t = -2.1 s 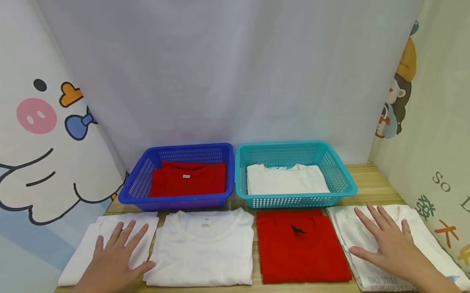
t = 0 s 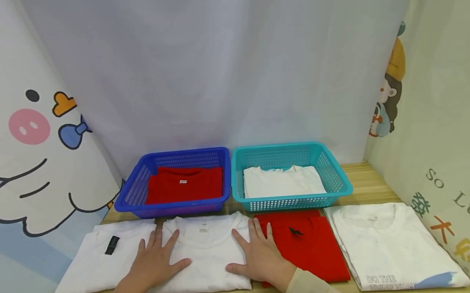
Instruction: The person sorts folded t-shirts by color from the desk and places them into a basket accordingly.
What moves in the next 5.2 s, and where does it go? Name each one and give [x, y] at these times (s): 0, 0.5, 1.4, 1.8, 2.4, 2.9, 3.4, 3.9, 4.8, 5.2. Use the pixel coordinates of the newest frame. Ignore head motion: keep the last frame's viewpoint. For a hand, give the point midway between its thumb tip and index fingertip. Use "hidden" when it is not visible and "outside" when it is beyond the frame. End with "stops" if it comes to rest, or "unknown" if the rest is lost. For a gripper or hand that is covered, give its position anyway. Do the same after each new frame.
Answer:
folded white scoop-neck t-shirt: [203, 253] [203, 254] [203, 256] [203, 256] [217, 248] [246, 222] [282, 176] [292, 163] [287, 169] [285, 170]
left hand: [185, 241] [186, 243] [179, 244] [176, 242] [183, 233] [206, 212] [244, 168] [260, 157] [258, 163] [259, 164]
right hand: [227, 242] [226, 245] [226, 238] [227, 237] [248, 226] [276, 202] [306, 163] [311, 152] [303, 158] [300, 162]

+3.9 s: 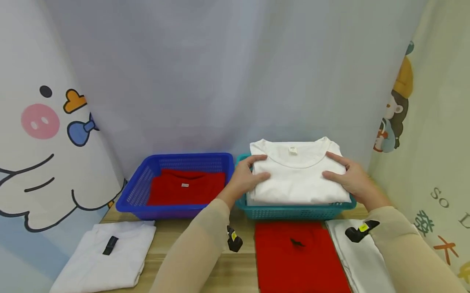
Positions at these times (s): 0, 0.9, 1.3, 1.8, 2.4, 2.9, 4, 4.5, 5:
folded white scoop-neck t-shirt: [296, 173] [290, 178] [288, 179] [287, 181] [287, 187] stops
left hand: [264, 165] [261, 170] [262, 171] [262, 171] [264, 171] [263, 173] [243, 243] [267, 258] [273, 260]
right hand: [316, 162] [307, 167] [304, 171] [302, 173] [303, 170] [304, 171] [310, 240] [304, 252] [303, 254]

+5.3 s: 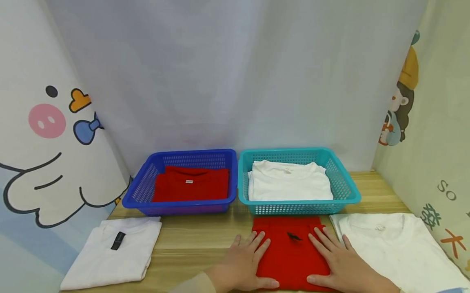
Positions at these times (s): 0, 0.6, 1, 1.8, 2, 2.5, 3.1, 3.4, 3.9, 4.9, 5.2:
folded red t-shirt with black tag: [292, 251] [256, 251] [247, 250] [249, 251] [249, 251] [250, 252] [251, 254] [251, 254] [250, 252] [244, 237] [230, 210]
left hand: [269, 254] [236, 253] [225, 250] [226, 240] [226, 240] [227, 243] [228, 248] [229, 245] [229, 238] [215, 221] [204, 200]
right hand: [301, 249] [266, 246] [257, 245] [265, 238] [265, 238] [264, 241] [261, 245] [262, 241] [263, 235] [263, 217] [251, 196]

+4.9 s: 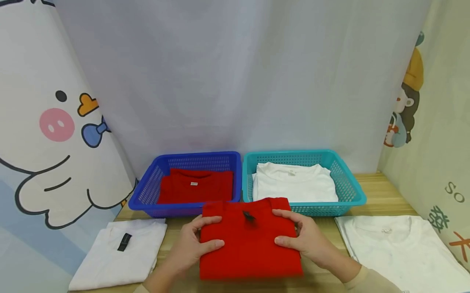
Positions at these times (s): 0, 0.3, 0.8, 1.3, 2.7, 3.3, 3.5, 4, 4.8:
folded red t-shirt with black tag: [249, 238] [235, 211] [214, 185] [201, 176] [196, 179] [196, 181] [194, 184] [199, 185] [199, 185]
left hand: [220, 222] [209, 202] [191, 178] [179, 169] [179, 172] [180, 172] [180, 172] [176, 172] [152, 230]
right hand: [268, 219] [255, 197] [234, 173] [219, 164] [210, 171] [209, 174] [209, 174] [212, 172] [257, 235]

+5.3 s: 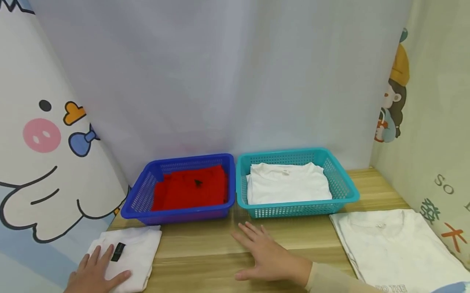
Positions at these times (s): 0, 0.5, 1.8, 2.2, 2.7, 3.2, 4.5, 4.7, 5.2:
folded white t-shirt with black tag: [117, 263] [120, 264] [197, 266] [218, 267] [246, 265] [251, 264] [253, 266] [253, 264] [253, 259]
left hand: [125, 253] [128, 257] [199, 258] [215, 264] [235, 266] [232, 258] [232, 261] [234, 260] [235, 245]
right hand: [229, 247] [196, 256] [211, 254] [233, 254] [260, 253] [271, 249] [267, 252] [267, 248] [267, 241]

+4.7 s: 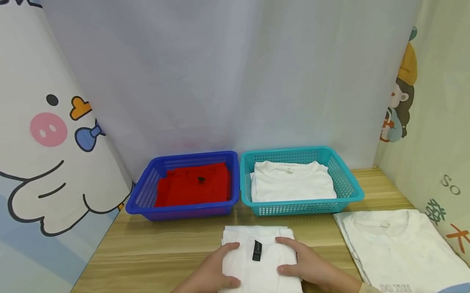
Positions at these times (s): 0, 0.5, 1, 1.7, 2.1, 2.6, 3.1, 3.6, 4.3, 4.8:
folded white t-shirt with black tag: [260, 261] [261, 256] [263, 245] [276, 216] [284, 188] [289, 175] [292, 176] [291, 177] [290, 179] [290, 182]
left hand: [237, 257] [239, 242] [236, 230] [248, 200] [256, 176] [263, 165] [267, 166] stops
right hand: [271, 246] [270, 238] [277, 227] [288, 202] [293, 175] [296, 163] stops

